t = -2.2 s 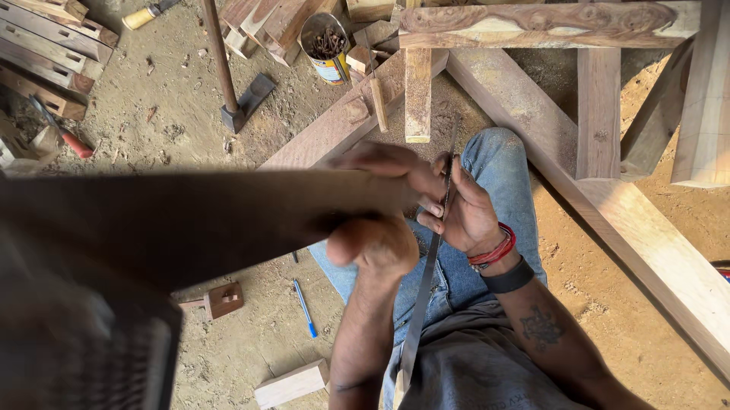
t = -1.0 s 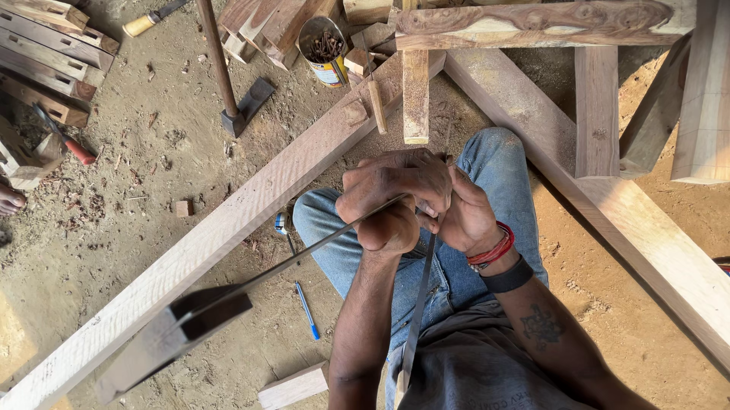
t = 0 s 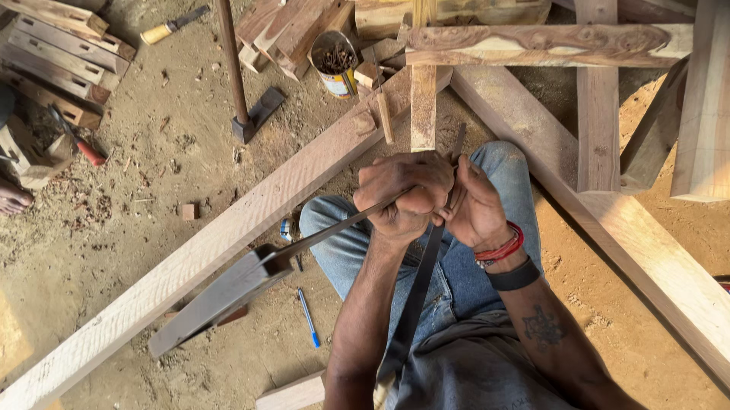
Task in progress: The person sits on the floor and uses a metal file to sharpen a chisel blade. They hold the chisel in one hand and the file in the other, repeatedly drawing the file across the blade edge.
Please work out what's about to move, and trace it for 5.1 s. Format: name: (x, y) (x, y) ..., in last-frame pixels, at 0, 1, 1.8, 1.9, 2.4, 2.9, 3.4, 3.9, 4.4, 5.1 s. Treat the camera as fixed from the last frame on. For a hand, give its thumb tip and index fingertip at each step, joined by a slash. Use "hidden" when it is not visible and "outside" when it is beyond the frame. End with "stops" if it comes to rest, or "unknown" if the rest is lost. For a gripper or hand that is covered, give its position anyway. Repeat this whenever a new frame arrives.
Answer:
black metal try square: (306, 243) (332, 300) (260, 274) (259, 269) (252, 252) (243, 237) (278, 264) (311, 316) (362, 315) (349, 322)
long narrow steel blade with wooden handle: (425, 271) (423, 294) hidden hidden hidden (441, 204) (420, 284) (432, 275) (419, 313) (427, 289)
left hand: (434, 199)/(435, 182) (416, 233)/(442, 189) (356, 207)/(381, 196) (359, 198)/(380, 190) (347, 189)/(371, 184) (357, 174)/(380, 175) (392, 195)/(413, 192) (382, 227)/(423, 214) (470, 258)/(476, 210) (479, 236)/(477, 209)
right hand: (470, 158)/(440, 163) (468, 156)/(445, 170) (466, 158)/(441, 170) (466, 159)/(440, 165) (466, 156)/(441, 157) (462, 159)/(447, 160) (467, 167)/(447, 156) (473, 159)/(457, 174) (473, 169)/(455, 155) (473, 162)/(447, 157)

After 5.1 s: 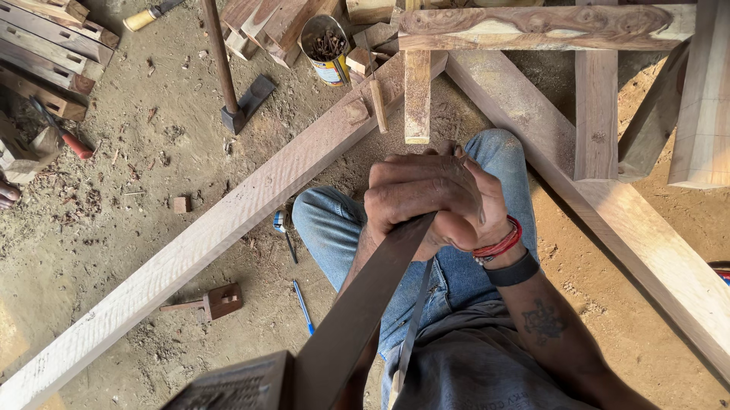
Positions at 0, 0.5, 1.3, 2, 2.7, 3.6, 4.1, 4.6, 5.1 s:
black metal try square: (340, 333) (336, 287) (350, 270) (289, 328) (232, 249) (246, 249) (260, 263) (290, 311) (301, 313)
long narrow steel blade with wooden handle: (423, 287) hidden hidden (424, 290) (411, 312) (417, 293) (421, 283) (426, 280) (426, 279)
left hand: (473, 244)/(472, 212) (475, 207)/(460, 193) (454, 152)/(459, 151) (391, 215)/(428, 215) (347, 175)/(373, 180) (367, 170)/(390, 173) (392, 182)/(414, 187) (422, 209)/(446, 178) (462, 220)/(463, 208)
right hand: (469, 157)/(442, 153) (462, 151)/(441, 149) (474, 154)/(445, 151) (467, 149)/(443, 165) (464, 147)/(435, 151) (462, 148)/(445, 152) (475, 151)/(455, 143) (477, 148)/(452, 143) (472, 157)/(447, 145)

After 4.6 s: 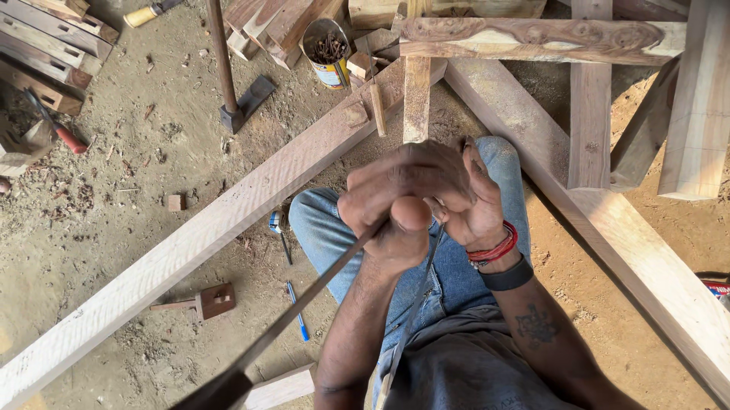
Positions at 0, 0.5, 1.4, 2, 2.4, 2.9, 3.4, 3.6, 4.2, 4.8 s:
black metal try square: (294, 310) (304, 312) (331, 306) (325, 269) (276, 322) (233, 226) (242, 181) (240, 186) (372, 289) (285, 307)
long narrow steel blade with wooden handle: (424, 282) (424, 282) (422, 284) (418, 290) (426, 287) (413, 300) hidden hidden hidden hidden
left hand: (431, 210)/(452, 181) (469, 223)/(468, 211) (471, 208)/(478, 188) (461, 157)/(469, 156) (392, 193)/(426, 188) (366, 152)/(392, 169) (361, 125)/(395, 155) (372, 130)/(404, 152) (461, 174)/(470, 173) (410, 197)/(444, 197)
right hand: (478, 153)/(453, 147) (471, 161)/(447, 149) (465, 172)/(442, 151) (480, 164)/(448, 154) (473, 158)/(454, 154) (468, 162)/(450, 160) (480, 134)/(450, 143) (477, 140)/(452, 145) (479, 147)/(456, 163) (483, 146)/(454, 155)

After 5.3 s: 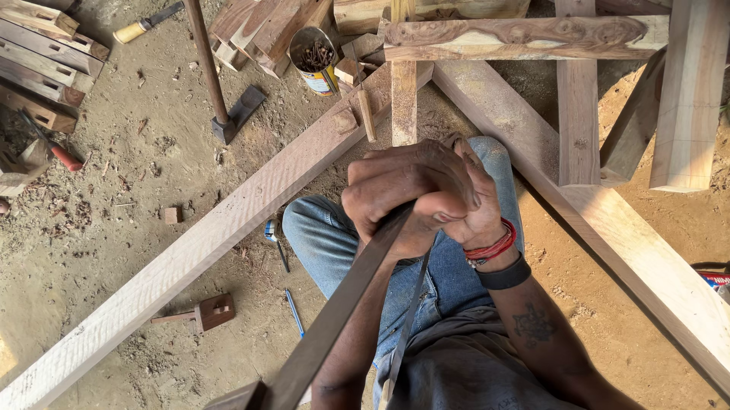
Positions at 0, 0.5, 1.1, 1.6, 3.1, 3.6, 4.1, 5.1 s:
black metal try square: (323, 330) (329, 317) (343, 295) (306, 246) (225, 201) (230, 198) (239, 162) (160, 197)
long narrow steel blade with wooden handle: (420, 285) (420, 284) (414, 284) hidden hidden hidden hidden (434, 272)
left hand: (466, 213)/(452, 198) (482, 200)/(474, 193) (486, 158)/(485, 159) (442, 135)/(451, 126) (342, 130)/(380, 153) (344, 130)/(383, 151) (360, 107)/(390, 140) (238, 198)/(252, 221)
right hand: (468, 158)/(438, 143) (468, 156)/(440, 143) (474, 157)/(436, 149) (454, 149)/(433, 131) (459, 140)/(436, 139) (459, 142)/(440, 136) (464, 132)/(440, 137) (504, 145)/(491, 160)

